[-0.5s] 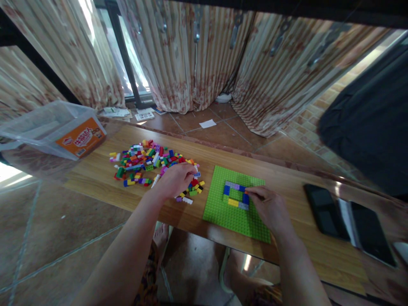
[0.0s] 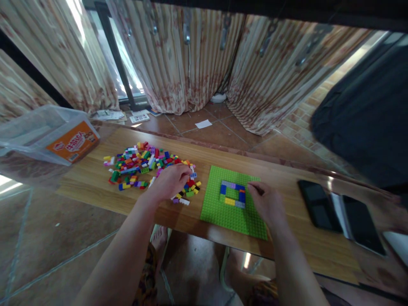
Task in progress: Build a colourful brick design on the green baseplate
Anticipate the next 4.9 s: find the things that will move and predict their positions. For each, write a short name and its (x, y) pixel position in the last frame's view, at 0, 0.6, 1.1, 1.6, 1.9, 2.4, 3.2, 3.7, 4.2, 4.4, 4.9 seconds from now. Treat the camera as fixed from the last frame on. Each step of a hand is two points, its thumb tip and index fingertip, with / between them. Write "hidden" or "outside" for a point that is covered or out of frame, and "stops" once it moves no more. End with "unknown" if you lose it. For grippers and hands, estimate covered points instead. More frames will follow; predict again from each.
left hand: (188, 176)/(191, 180) (188, 176)/(190, 179) (206, 183)/(212, 181) (241, 211)/(245, 196) (240, 208)/(243, 193) (241, 208)/(241, 192) (240, 207)/(241, 193) (252, 223)/(248, 202) (254, 228)/(248, 203) (248, 215)/(242, 190) (178, 163)/(181, 160)
right hand: (248, 186)/(246, 186) (241, 187)/(243, 190) (250, 182)/(246, 187) (250, 185)/(245, 188) (247, 189)/(244, 190) (245, 190)/(243, 192) (246, 191)/(243, 193) (251, 189)/(247, 191) (249, 189)/(246, 191) (253, 185)/(249, 187) (248, 180)/(245, 182)

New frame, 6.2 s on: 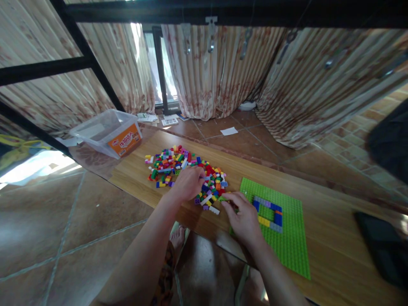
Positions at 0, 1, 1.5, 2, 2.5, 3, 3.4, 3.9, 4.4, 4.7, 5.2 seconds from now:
clump of mixed coloured bricks: hidden hidden hidden hidden hidden hidden (202, 173) (227, 187) (231, 185) (234, 191) (216, 182)
left hand: (202, 180)/(203, 181) (206, 177)/(210, 176) (156, 157)/(155, 149) (168, 157)/(170, 151) (167, 159)/(170, 156) (170, 157)/(172, 157) (201, 167)/(206, 169) (230, 174)/(228, 188) (236, 184)/(233, 191) (232, 182)/(231, 192) (218, 168)/(218, 180)
right hand: (225, 202)/(220, 198) (229, 204)/(225, 201) (224, 205)/(222, 201) (224, 203)/(221, 200) (227, 202)/(222, 200) (226, 201)/(222, 199) (232, 195)/(230, 186) (231, 194)/(230, 182) (241, 187)/(229, 187) (244, 185)/(230, 189) (231, 185)/(228, 182)

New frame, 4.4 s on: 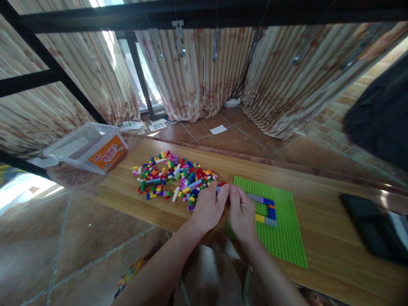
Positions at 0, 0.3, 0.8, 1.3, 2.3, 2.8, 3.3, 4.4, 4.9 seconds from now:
clump of mixed coloured bricks: (222, 188) (226, 193) (206, 188) (211, 189) (218, 190) hidden hidden hidden hidden
left hand: (227, 186)/(225, 193) (222, 184)/(224, 194) (207, 172)/(209, 184) (213, 175)/(213, 188) (212, 178)/(217, 194) (193, 176)/(196, 176) (186, 175)/(186, 167) (218, 190)/(217, 197) (208, 187)/(209, 195)
right hand: (232, 189)/(221, 189) (235, 187)/(222, 191) (223, 187)/(220, 184) (214, 194)/(215, 178) (231, 183)/(218, 181) (219, 190)/(218, 179) (220, 189)/(224, 179) (220, 190)/(221, 185) (219, 189)/(219, 185)

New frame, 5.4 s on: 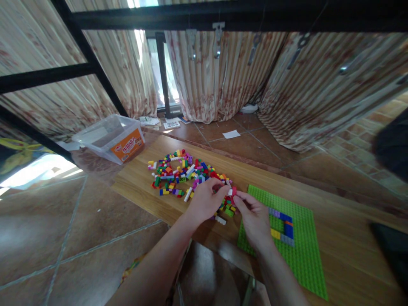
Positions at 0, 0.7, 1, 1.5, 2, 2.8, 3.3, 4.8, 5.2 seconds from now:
long red brick: (233, 195) (236, 195) (235, 194) (236, 195) (239, 193) (282, 200) (275, 215) stops
left hand: (227, 186)/(227, 193) (220, 186)/(219, 194) (214, 186)/(215, 190) (230, 194)/(231, 202) (212, 190)/(216, 190) (240, 199)/(243, 202) (262, 213)/(265, 210) (268, 220)/(270, 213) (269, 224)/(269, 211)
right hand: (233, 196)/(231, 193) (236, 196)/(234, 194) (234, 196)/(234, 194) (237, 197)/(235, 194) (240, 196)/(238, 194) (285, 206)/(278, 202) (282, 218)/(275, 218) (285, 217)/(285, 214) (284, 214)/(284, 214)

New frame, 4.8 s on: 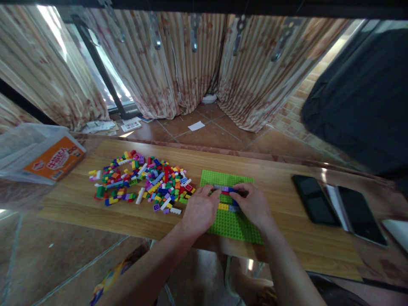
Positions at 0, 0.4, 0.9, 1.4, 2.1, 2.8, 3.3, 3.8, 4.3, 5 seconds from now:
long red brick: hidden hidden hidden hidden hidden (206, 191) (217, 190) (223, 201) (224, 202) (226, 204)
left hand: (218, 200)/(220, 192) (220, 202)/(220, 191) (219, 202)/(219, 194) (186, 175)/(190, 169) (166, 177)/(170, 172) (210, 184)/(211, 178) (219, 189)/(217, 181) (212, 195)/(219, 194) (220, 200)/(222, 204) (223, 203)/(221, 209)
right hand: (232, 192)/(233, 190) (232, 190)/(232, 190) (231, 190)/(232, 189) (242, 183)/(238, 185) (238, 186)/(236, 187) (226, 189)/(225, 186) (221, 196)/(218, 193) (230, 202)/(225, 204) stops

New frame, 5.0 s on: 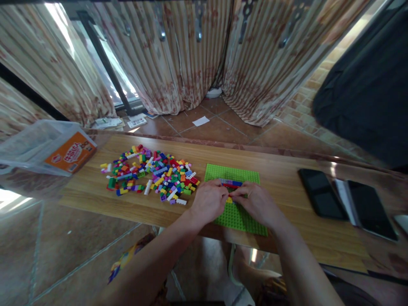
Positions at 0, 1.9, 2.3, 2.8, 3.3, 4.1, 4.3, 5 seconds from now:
small red square brick: hidden (194, 179) (193, 171) (210, 180) (244, 184) (235, 190) stops
left hand: (227, 195)/(225, 201) (192, 181)/(196, 181) (193, 175)/(199, 168) (211, 181)/(214, 175) (219, 188)/(225, 183) (236, 207)/(240, 202) (235, 207)/(239, 199) (235, 209)/(237, 194)

